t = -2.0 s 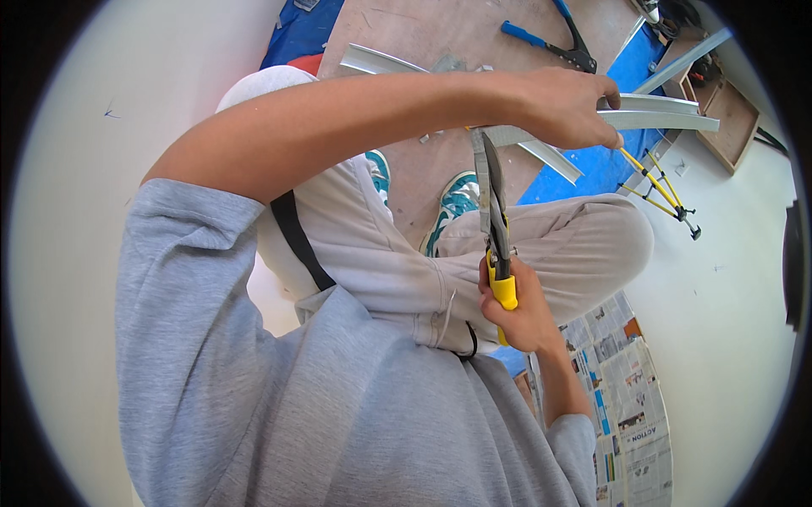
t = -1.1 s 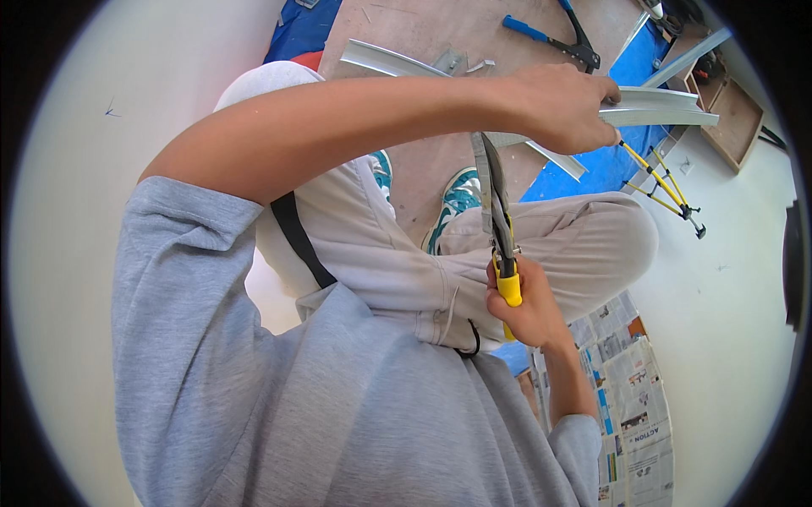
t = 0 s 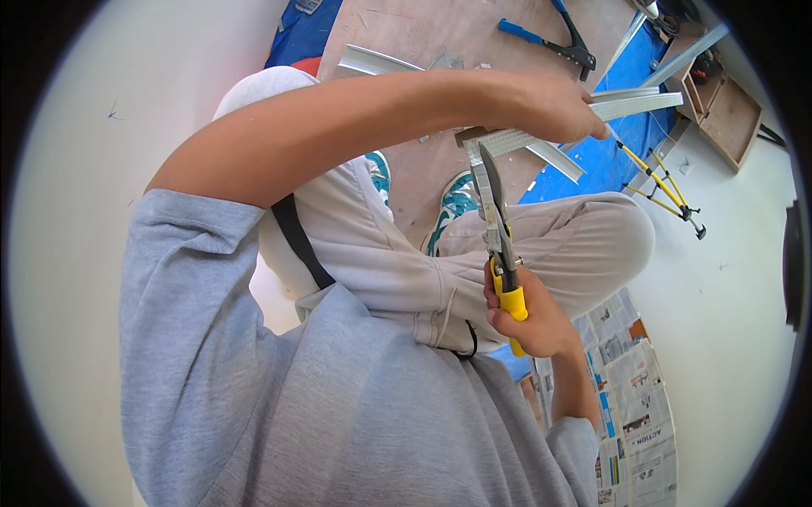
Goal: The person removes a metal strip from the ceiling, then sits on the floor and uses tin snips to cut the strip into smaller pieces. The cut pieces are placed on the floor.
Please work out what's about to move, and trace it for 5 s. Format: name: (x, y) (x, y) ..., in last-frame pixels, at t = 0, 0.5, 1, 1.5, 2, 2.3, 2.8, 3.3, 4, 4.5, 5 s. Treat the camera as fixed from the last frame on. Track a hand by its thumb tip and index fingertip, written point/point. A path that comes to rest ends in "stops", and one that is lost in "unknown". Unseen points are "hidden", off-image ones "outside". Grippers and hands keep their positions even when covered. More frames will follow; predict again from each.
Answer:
yellow-handled tin snips: (504, 256) (497, 261) (500, 253) (506, 259) (512, 251) (511, 260) (503, 257) (525, 219) (496, 170) (504, 163) (486, 141)
long silver metal channel strip: (577, 114) (578, 121) (581, 110) (581, 105) (568, 110) (576, 108) (580, 114) outside outside outside outside
left hand: (605, 134)/(586, 111) (593, 139)/(578, 107) (603, 131)/(584, 109) (606, 122)/(589, 98) (603, 117)/(578, 103) (603, 121)/(579, 102) (606, 135)/(584, 109) outside unknown
right hand: (489, 318)/(489, 283) (482, 325)/(484, 302) (487, 319)/(480, 284) (494, 329)/(486, 289) (505, 328)/(493, 294) (500, 328)/(493, 299) (495, 315)/(493, 294) (500, 302)/(486, 247) (438, 249)/(447, 180) (441, 240)/(466, 180) (436, 233)/(463, 170)

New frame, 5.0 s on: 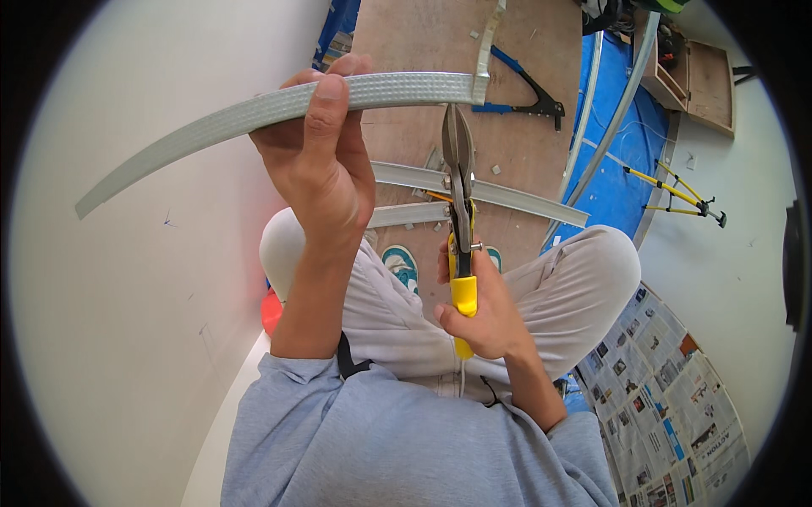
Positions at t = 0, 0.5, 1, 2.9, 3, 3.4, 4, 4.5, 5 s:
yellow-handled tin snips: (462, 228) (474, 219) (476, 214) (472, 218) (471, 218) (474, 211) (472, 208) (473, 206) (465, 211)
long silver metal channel strip: (282, 105) (288, 106) (291, 106) (276, 111) (275, 111) (271, 109) (266, 113) (266, 114) (274, 116)
left hand: (318, 83)/(313, 73) (324, 87)/(315, 81) (334, 83)/(286, 88) (304, 87)/(287, 89) (303, 87)/(287, 89) (319, 84)/(259, 92) (322, 86)/(259, 97) (309, 87)/(277, 91) (324, 79)/(282, 100)
right hand: (436, 308)/(451, 255) (444, 311)/(444, 244) (442, 312)/(441, 243) (437, 314)/(439, 248) (437, 315)/(437, 248) (438, 311)/(437, 242) (436, 310)/(435, 240) (432, 301)/(441, 248) (436, 299)/(432, 248)

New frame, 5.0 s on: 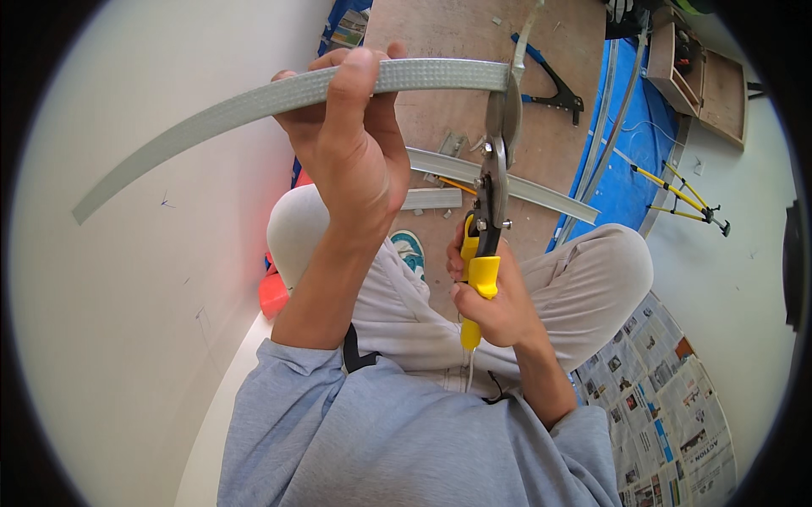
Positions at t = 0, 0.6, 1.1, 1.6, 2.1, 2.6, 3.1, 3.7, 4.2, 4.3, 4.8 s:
yellow-handled tin snips: (490, 205) (480, 206) (479, 195) (549, 193) (571, 208) (569, 216) stops
long silver metal channel strip: (294, 91) (292, 97) (295, 93) (411, 86) (455, 119) (434, 127) (421, 130) stops
left hand: (359, 53)/(303, 74) (361, 51)/(312, 76) (374, 54)/(333, 64) (432, 69)/(458, 81) (602, 130)/(560, 92) (584, 125)/(532, 112) (581, 131)/(514, 120) (575, 134)/(517, 115) (574, 132)/(513, 121) (574, 132)/(513, 122) (573, 125)/(497, 131)
right hand: (455, 295)/(453, 242) (449, 289)/(445, 247) (451, 272)/(450, 234) (512, 267)/(524, 235) (545, 287)/(547, 247) (547, 290)/(541, 238) stops

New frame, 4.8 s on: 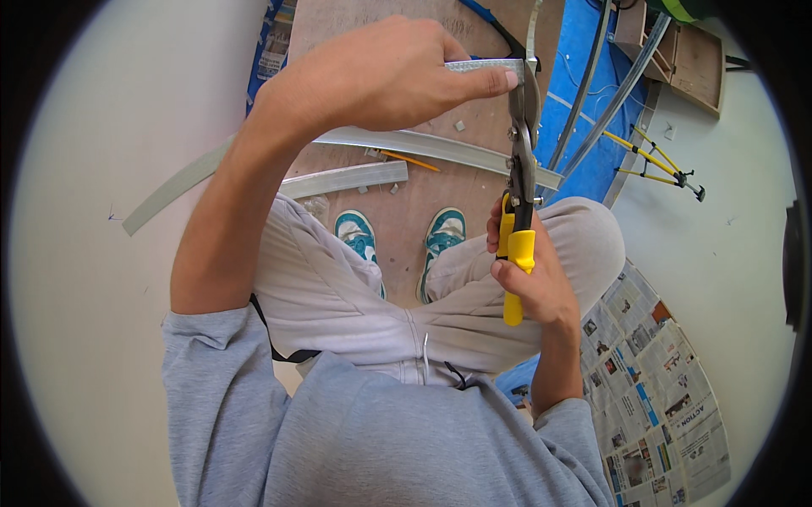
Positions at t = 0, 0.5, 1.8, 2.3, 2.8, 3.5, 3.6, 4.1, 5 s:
yellow-handled tin snips: (521, 185) (515, 185) (479, 173) (449, 90) (423, 110) (423, 110) (423, 110) (436, 112) (443, 113)
long silver metal channel strip: (317, 106) (317, 103) (295, 94) (269, 73) (297, 65) (307, 88) (306, 89) (324, 63) (314, 52)
left hand: (510, 80)/(419, 97) (513, 85)/(443, 95) (443, 11)/(385, 61) (440, 18)/(392, 28) (488, 59)/(439, 49) (495, 101)/(447, 87) (497, 104)/(453, 90) (484, 129)/(487, 54) (480, 77)/(468, 20)
right hand: (493, 269)/(492, 210) (492, 262)/(489, 222) (436, 229)/(450, 188) (427, 110)/(475, 105) (503, 59)/(504, 38) (521, 113)/(531, 85) (526, 115)/(532, 92) (543, 143)/(553, 131) (439, 87)/(463, 91)

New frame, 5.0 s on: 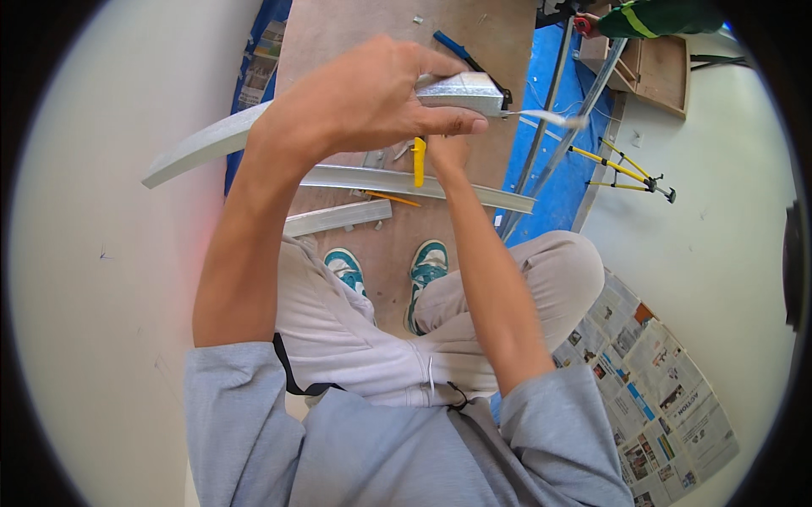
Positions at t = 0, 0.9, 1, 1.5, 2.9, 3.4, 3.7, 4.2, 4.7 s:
yellow-handled tin snips: (422, 150) (541, 187) (597, 301) outside hidden hidden hidden hidden hidden
long silver metal channel strip: (317, 108) (341, 289) (341, 401) hidden hidden hidden hidden hidden hidden
left hand: (471, 135)/(457, 76) (391, 270)/(417, 217) (418, 363)/(480, 300) unknown
right hand: (419, 126)/(441, 127) (527, 243)/(531, 206) (576, 385)/(584, 302) outside unknown

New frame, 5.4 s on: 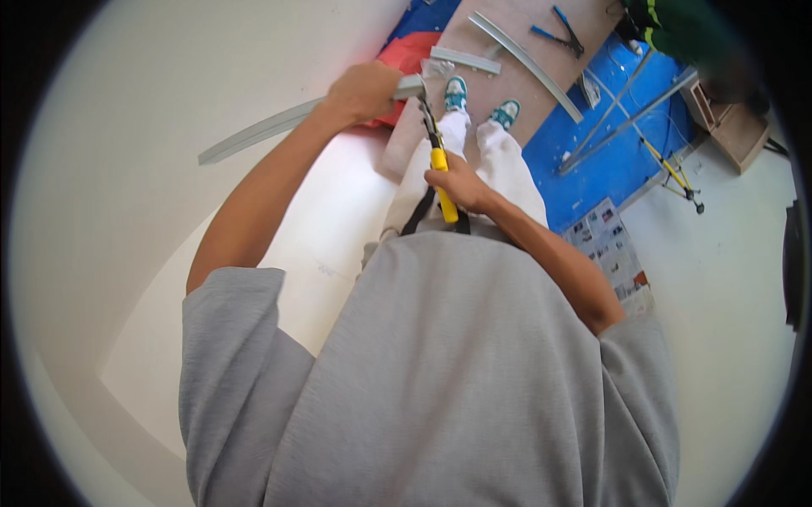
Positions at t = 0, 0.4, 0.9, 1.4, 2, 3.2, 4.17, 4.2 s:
yellow-handled tin snips: (435, 147) (444, 161) (447, 165) (497, 195) (532, 225) (542, 150) (517, 177) (517, 178)
long silver metal channel strip: (313, 113) (312, 147) (316, 157) (333, 197) (400, 175) (317, 86) (443, 24) (437, 24)
left hand: (388, 102)/(386, 93) (385, 126)/(380, 119) (386, 130)/(384, 124) (397, 184)/(407, 150) (515, 199)/(504, 163) outside (455, 53)/outside (454, 47)/outside
right hand: (426, 183)/(433, 178) (435, 215)/(448, 170) (433, 215)/(457, 158) (492, 251)/(502, 213) (521, 259)/(526, 246) (507, 215)/(528, 167) (458, 220)/(486, 157) (457, 220)/(484, 158)

